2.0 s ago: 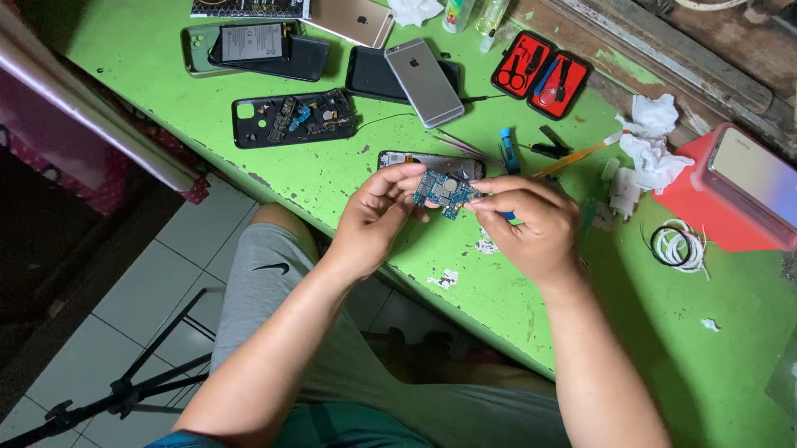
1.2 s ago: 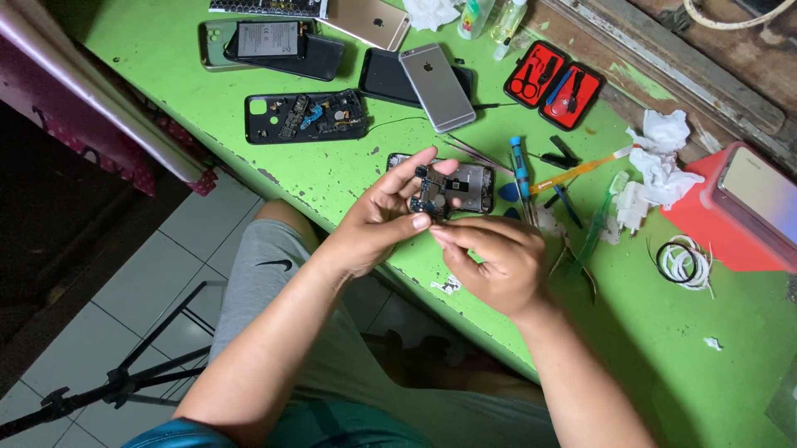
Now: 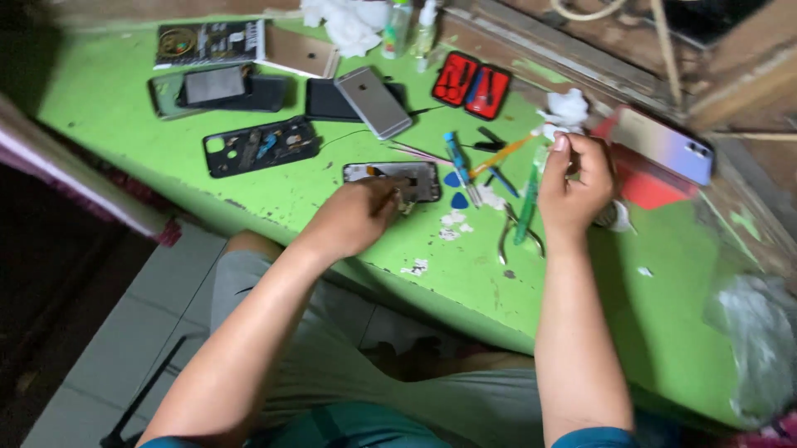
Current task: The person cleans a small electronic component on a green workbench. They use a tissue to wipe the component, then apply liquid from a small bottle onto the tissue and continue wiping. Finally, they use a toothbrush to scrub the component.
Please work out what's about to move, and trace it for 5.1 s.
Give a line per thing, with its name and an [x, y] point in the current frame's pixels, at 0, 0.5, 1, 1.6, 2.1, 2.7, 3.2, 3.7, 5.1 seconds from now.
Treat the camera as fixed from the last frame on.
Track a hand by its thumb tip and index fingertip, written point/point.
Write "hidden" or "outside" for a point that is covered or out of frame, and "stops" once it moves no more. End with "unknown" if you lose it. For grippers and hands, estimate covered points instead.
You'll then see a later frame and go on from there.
small blue circuit board: [403, 199] [405, 207] [406, 215] stops
small clear bottle of yellowish liquid: [423, 40] [423, 40] [423, 40] [423, 40] [423, 40] [423, 40] [423, 40] hidden [444, 194]
white spray cap with dip tube: [428, 12] [428, 12] [428, 12] [428, 12] [428, 12] [428, 12] [428, 12] hidden [453, 168]
clear bottle with green cap: [396, 27] [396, 27] [396, 27] [396, 27] [396, 27] outside outside outside outside
green toothbrush: [529, 199] [529, 199] [529, 199] [529, 199] [516, 204] [441, 209] [451, 201] [458, 197] [545, 217]
left hand: [400, 204]/[403, 192] [411, 222]/[406, 206] [366, 225]/[354, 226] [364, 230]/[353, 231] [364, 196]/[364, 196] outside [422, 4]/outside [444, 18]/[430, 9] [405, 23]/outside
right hand: [569, 139]/[563, 137] [552, 211]/[551, 210] [566, 259]/[551, 222] [559, 236]/[541, 220] [509, 213]/[531, 186] [430, 246]/[448, 213] [441, 240]/[462, 211] [452, 236]/[465, 217] [449, 193]/[459, 186]

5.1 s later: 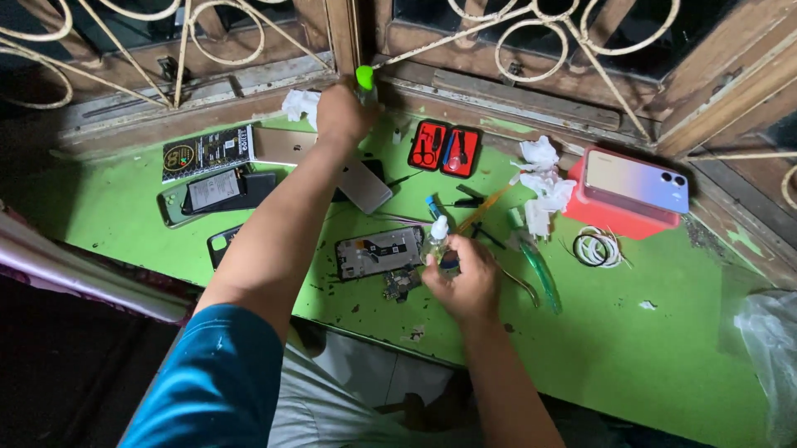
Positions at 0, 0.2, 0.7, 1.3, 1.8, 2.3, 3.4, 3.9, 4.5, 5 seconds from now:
small clear bottle of yellowish liquid: [437, 250] [436, 251] [441, 246] [393, 270] [405, 303] [404, 339] [371, 271] [375, 266] [378, 263] [349, 259]
white spray cap with dip tube: [440, 228] [439, 228] [445, 225] [411, 256] [420, 283] [432, 315] [375, 246] [376, 247] [421, 203] [433, 237]
clear bottle with green cap: [366, 88] [373, 81] [368, 87] [309, 131] [309, 131] [309, 131] [309, 131] [309, 131] hidden hidden
left hand: [377, 107]/[355, 83] [371, 109]/[365, 68] [375, 118]/[336, 52] [387, 288]/[370, 271] [416, 322]/[399, 306] [408, 360]/[403, 348] [375, 274]/[370, 256] [379, 275]/[372, 258] [379, 281]/[370, 254] [343, 280]/[349, 266]
right hand: [435, 257]/[445, 248] [434, 255]/[444, 243] [433, 254]/[440, 248] [379, 268]/[402, 293] [387, 283]/[417, 301] [387, 311]/[417, 331] [346, 269]/[357, 203] [356, 250]/[358, 245] [388, 229]/[399, 210] [414, 251]/[424, 235]

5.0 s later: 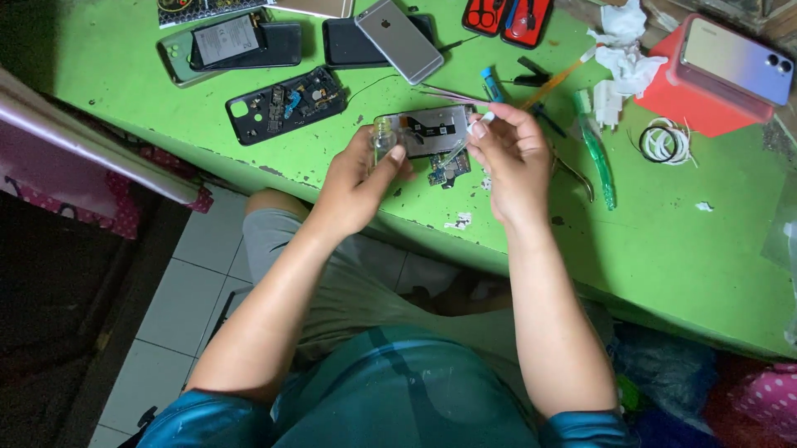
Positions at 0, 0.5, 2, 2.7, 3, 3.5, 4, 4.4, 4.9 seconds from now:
small clear bottle of yellowish liquid: [387, 141] [387, 128] [361, 132] stops
white spray cap with dip tube: [482, 122] [477, 119] [450, 141] [456, 141] [470, 142] [475, 128] [464, 153] [462, 126] [572, 159]
left hand: [399, 153]/[403, 139] [395, 130]/[404, 122] [379, 135]/[355, 97] [380, 136]/[356, 100] [382, 135]/[356, 100] [382, 137]/[359, 99] [381, 134]/[359, 97] [385, 134]/[347, 88] [460, 200]/[460, 169]
right hand: [477, 127]/[490, 109] [478, 122]/[485, 105] [439, 150]/[453, 125] [444, 148]/[460, 126] [457, 146]/[470, 131] [461, 132]/[473, 112] [457, 159]/[462, 138] [454, 137]/[468, 106] [560, 160]/[602, 148]

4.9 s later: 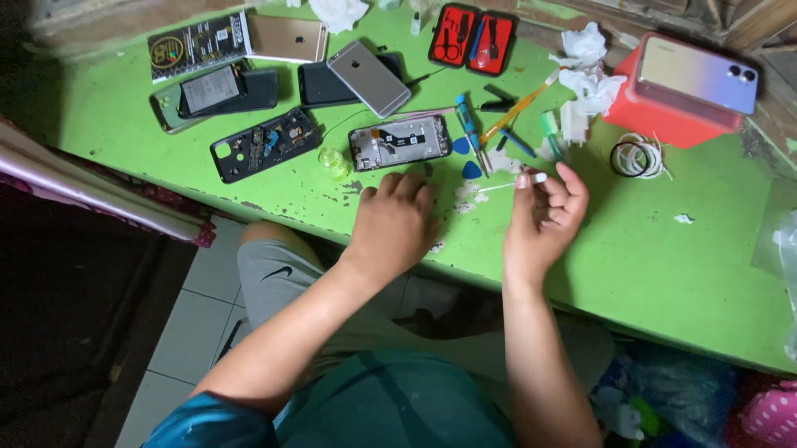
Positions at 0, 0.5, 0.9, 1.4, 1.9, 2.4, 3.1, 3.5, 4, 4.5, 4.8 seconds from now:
small blue circuit board: [419, 197] [429, 192] [439, 187] [431, 196] [417, 204] stops
small clear bottle of yellowish liquid: [334, 162] [334, 162] [334, 162] [334, 162] [334, 162] [334, 162] [334, 162] [334, 168] [333, 166] [373, 180] [375, 190]
white spray cap with dip tube: [533, 179] [549, 181] [556, 180] [539, 180] [438, 187] [420, 169] [455, 173] [431, 184] [441, 163] [437, 142] [409, 148]
left hand: [431, 223]/[428, 193] [428, 210]/[443, 178] [448, 200]/[459, 172] [416, 208]/[420, 191] [383, 224]/[387, 195] [318, 181]/[307, 198] [358, 172]/[310, 125] [357, 172]/[320, 130] [349, 169]/[320, 133] [375, 192]/[371, 167] [375, 203]/[370, 175]
right hand: [522, 181]/[560, 168] [536, 180]/[574, 170] [541, 181]/[581, 171] [526, 180]/[565, 169] [432, 195]/[446, 175] [416, 171]/[421, 157] [444, 178]/[457, 165] [417, 192]/[434, 176] [434, 169]/[445, 151] [426, 152]/[442, 129] [399, 157]/[417, 136]

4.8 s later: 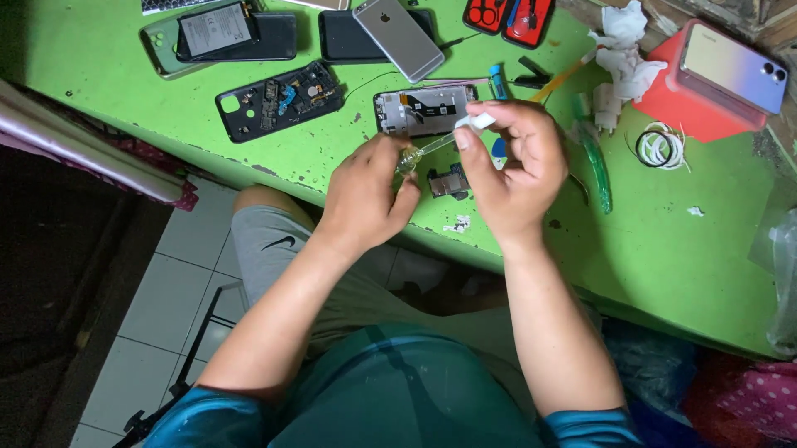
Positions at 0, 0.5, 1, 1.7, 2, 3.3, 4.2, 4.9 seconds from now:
small clear bottle of yellowish liquid: [405, 163] [406, 180] [398, 196] hidden hidden outside hidden outside
white spray cap with dip tube: [477, 122] [430, 177] [423, 186] hidden hidden outside hidden hidden
left hand: [410, 179]/[409, 147] [411, 197]/[415, 170] [407, 211]/[409, 185] [404, 279]/[404, 272] [414, 227]/[410, 208] [390, 139]/[373, 120] stops
right hand: [463, 131]/[488, 109] [425, 178]/[430, 169] [409, 192]/[439, 184] [418, 270]/[429, 233] [404, 187]/[421, 188] outside outside outside

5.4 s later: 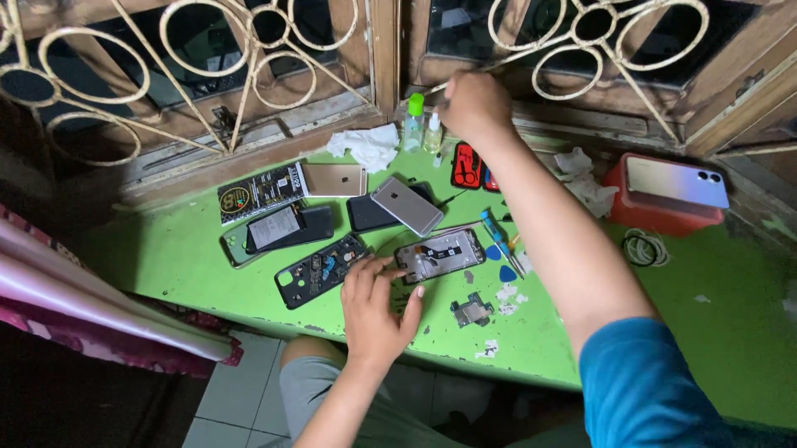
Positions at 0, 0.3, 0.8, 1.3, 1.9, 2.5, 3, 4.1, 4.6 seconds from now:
green toothbrush: [607, 268] [607, 268] [607, 268] [607, 268] [607, 268] [607, 268] [583, 269] [481, 320] [486, 314]
tiny silver component: hidden hidden hidden [459, 308] [456, 299] [453, 298] [447, 295] [432, 290] [430, 286]
left hand: [420, 288]/[402, 272] [420, 287]/[405, 275] [439, 292]/[413, 256] [462, 313]/[455, 312] [461, 306]/[452, 307] [457, 307]/[452, 297] [451, 306]/[446, 291] [429, 296]/[431, 289] [426, 294]/[426, 287]
right hand: [435, 119]/[444, 109] [439, 158]/[444, 157] [442, 270]/[442, 263] [466, 310]/[469, 312] [487, 293]/[475, 290] [576, 276]/[578, 263] [581, 278]/[594, 268] [486, 332]/[470, 312] [481, 330]/[471, 309]

